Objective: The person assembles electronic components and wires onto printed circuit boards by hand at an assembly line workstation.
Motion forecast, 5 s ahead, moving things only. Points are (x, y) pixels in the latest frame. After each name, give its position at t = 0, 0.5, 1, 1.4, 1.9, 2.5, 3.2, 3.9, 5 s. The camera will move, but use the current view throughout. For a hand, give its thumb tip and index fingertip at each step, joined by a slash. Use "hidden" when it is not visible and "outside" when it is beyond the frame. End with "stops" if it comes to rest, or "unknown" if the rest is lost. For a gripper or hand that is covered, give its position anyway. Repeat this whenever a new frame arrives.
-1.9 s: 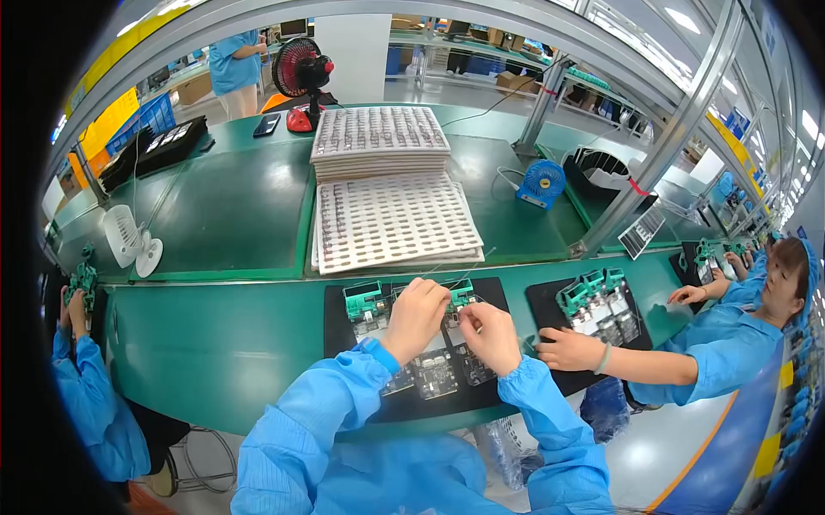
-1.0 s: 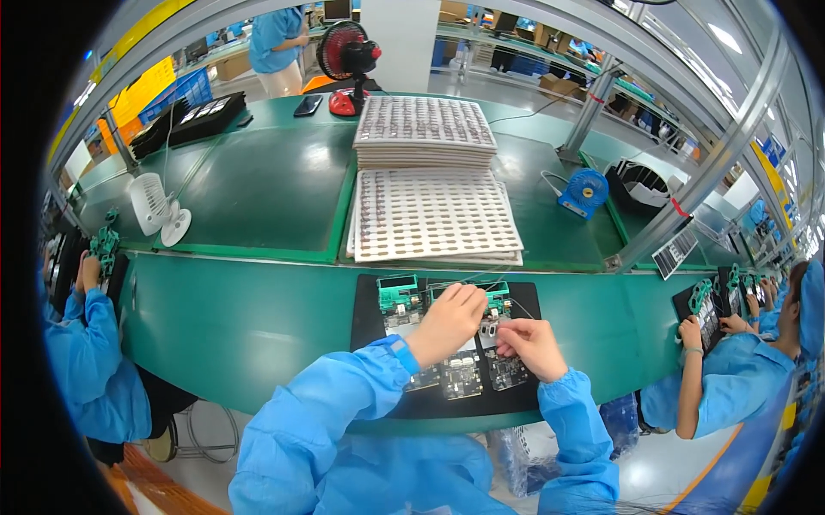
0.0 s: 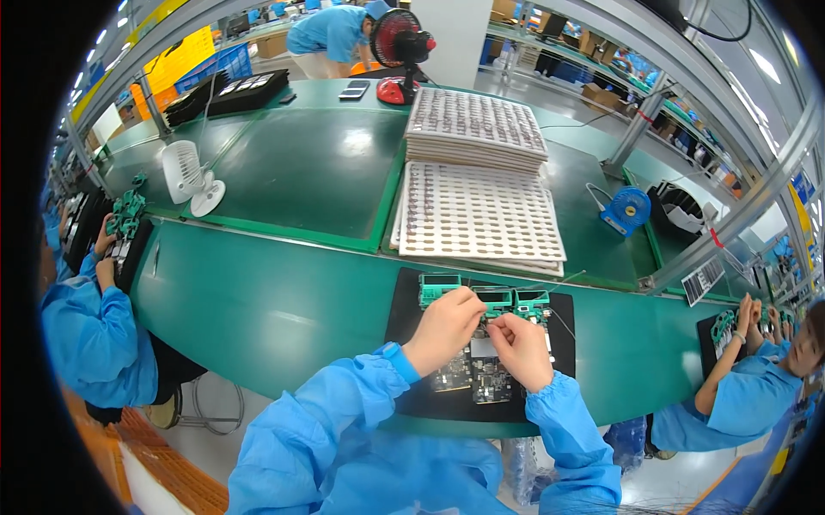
bunch of small flex components: (487, 318) hidden hidden hidden hidden (428, 315) (434, 304) (444, 310) hidden
left hand: (480, 315)/(483, 309) (494, 328)/(490, 319) (496, 316)/(495, 306) (486, 330)/(489, 327) (456, 335)/(455, 331) (418, 313)/(421, 304) (429, 298)/(432, 292) (421, 316)/(433, 300) (414, 306)/(427, 295)
right hand: (490, 330)/(492, 328) (512, 331)/(518, 315) (522, 327)/(520, 330) (501, 323)/(501, 325) (491, 327)/(484, 330) (439, 331)/(439, 325) (443, 312)/(444, 307) (464, 319)/(461, 313) (486, 314)/(490, 318)

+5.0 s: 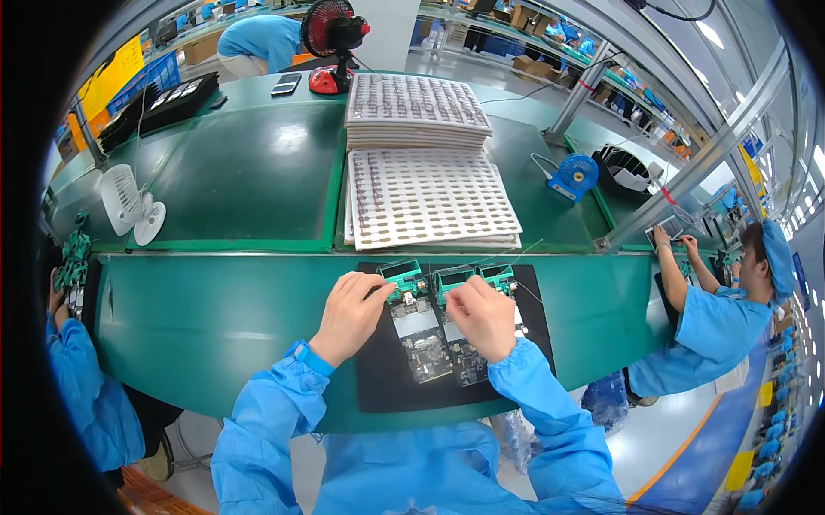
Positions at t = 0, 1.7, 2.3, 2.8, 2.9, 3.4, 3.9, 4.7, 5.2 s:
black foam tray with three circuit boards: (454, 337) (454, 337) (454, 337) (559, 303) hidden hidden hidden (560, 334) (560, 334)
black foam tray with three circuit boards: (77, 291) (77, 291) (77, 291) (77, 291) (77, 291) (77, 291) (77, 291) (77, 291) (231, 341)
left hand: (379, 300)/(391, 287) (378, 324)/(366, 318) (439, 315)/(432, 307) (548, 324)/(541, 307) (553, 332)/(554, 311) (455, 289)/(466, 292) (438, 278)/(457, 297) (402, 330)/(400, 306) (152, 332)/(141, 321)
right hand: (453, 297)/(458, 300) (585, 340)/(586, 334) (555, 329)/(559, 319) (592, 380)/(601, 366) (584, 372)/(590, 357) (447, 339)/(443, 327) (420, 303)/(422, 312) (403, 341)/(403, 338) (382, 344)/(383, 343)

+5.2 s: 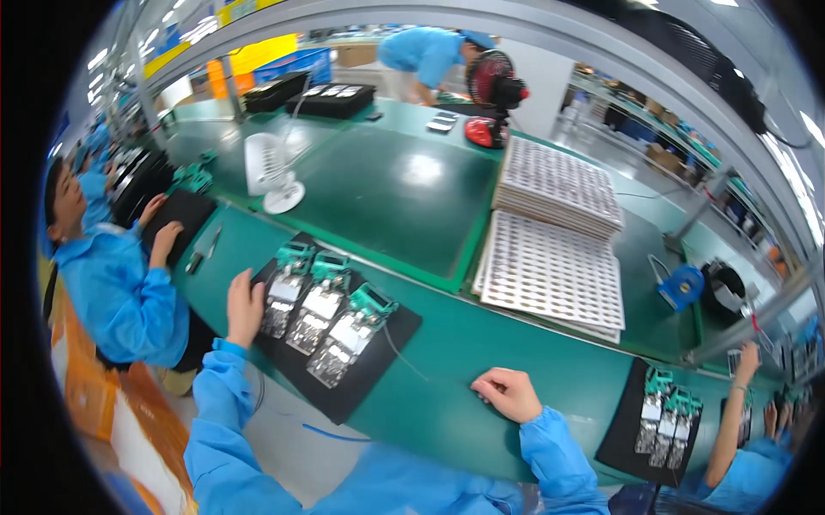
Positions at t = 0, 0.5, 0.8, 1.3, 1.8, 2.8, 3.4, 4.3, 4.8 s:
black foam tray with three circuit boards: (325, 327) (353, 336) (373, 353) (369, 353) (351, 337) stops
white plastic component tray: (553, 270) (553, 270) (553, 270) (553, 270) (465, 235) (446, 233) stops
bunch of small flex components: hidden hidden hidden (474, 236) (414, 286) (431, 337) (415, 351) (388, 312) (390, 310)
left hand: (256, 285)/(248, 271) (274, 287)/(276, 282) (288, 316)/(288, 307) (303, 335)/(308, 317) (316, 308)/(326, 285) (432, 321)/(436, 317) (399, 324)/(431, 316) (378, 304)/(377, 299) (381, 301)/(380, 297)
right hand: (476, 385)/(476, 385) (514, 320)/(509, 324) (512, 264)/(517, 260) (475, 234)/(479, 236) (424, 294)/(424, 297) (434, 352)/(439, 350) (421, 359)/(420, 360) (392, 322)/(397, 323) (394, 320)/(400, 323)

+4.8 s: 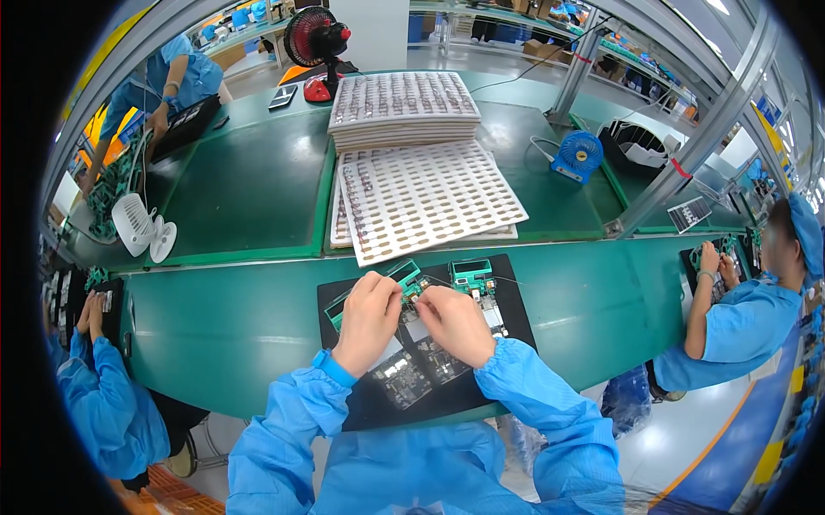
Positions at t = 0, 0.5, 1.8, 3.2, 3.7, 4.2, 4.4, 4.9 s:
bunch of small flex components: (411, 300) (411, 307) (367, 324) hidden hidden hidden hidden hidden
left hand: (398, 297)/(395, 294) (386, 316)/(399, 289) (358, 326)/(356, 321) (354, 338)/(362, 318) (356, 341)/(366, 318) (363, 346)/(372, 319) (371, 348)/(377, 319) (358, 332)/(367, 315)
right hand: (421, 306)/(426, 306) (420, 311)/(416, 301) (380, 327)/(377, 321) (483, 281)/(481, 279) (482, 281)/(481, 279) (428, 295)/(432, 295) (423, 300)/(427, 299) (462, 278)/(468, 278)

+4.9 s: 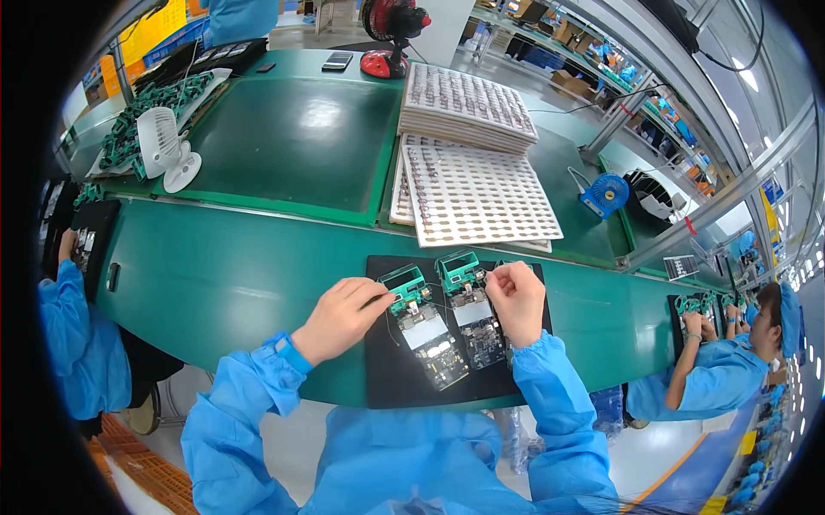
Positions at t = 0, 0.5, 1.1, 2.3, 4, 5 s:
black foam tray with three circuit boards: (456, 332) (456, 332) (456, 332) (456, 332) (456, 332) (637, 341)
left hand: (373, 311)/(389, 295) (378, 312)/(389, 302) (387, 300)/(389, 296) (445, 281)/(456, 274) (356, 311)/(360, 295) (573, 367)/(574, 353)
right hand: (488, 279)/(494, 280) (451, 284)/(455, 284) (476, 273)/(481, 273) (475, 296)/(467, 277) (566, 416)/(567, 414) (606, 383)/(608, 380)

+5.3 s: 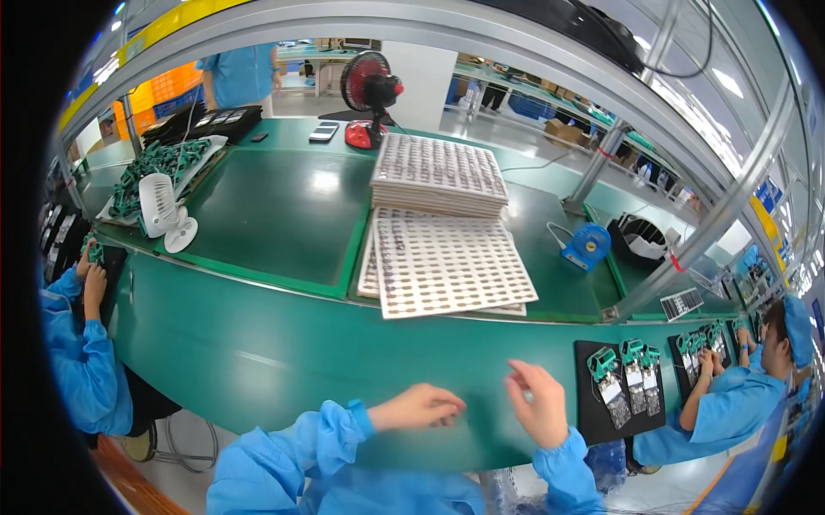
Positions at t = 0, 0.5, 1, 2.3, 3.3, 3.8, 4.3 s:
bunch of small flex components: hidden hidden (412, 248) (435, 326) stops
left hand: (458, 414)/(468, 409) (466, 408)/(476, 408) (472, 406)/(481, 407) (445, 387)/(455, 388) (450, 390)/(459, 393) (398, 378)/(443, 378) outside
right hand: (510, 382)/(513, 363) (412, 255)/(400, 238) (418, 252)/(417, 248) (447, 338)/(437, 335) (447, 338)/(439, 338) (445, 333)/(437, 331) (442, 335)/(434, 333)

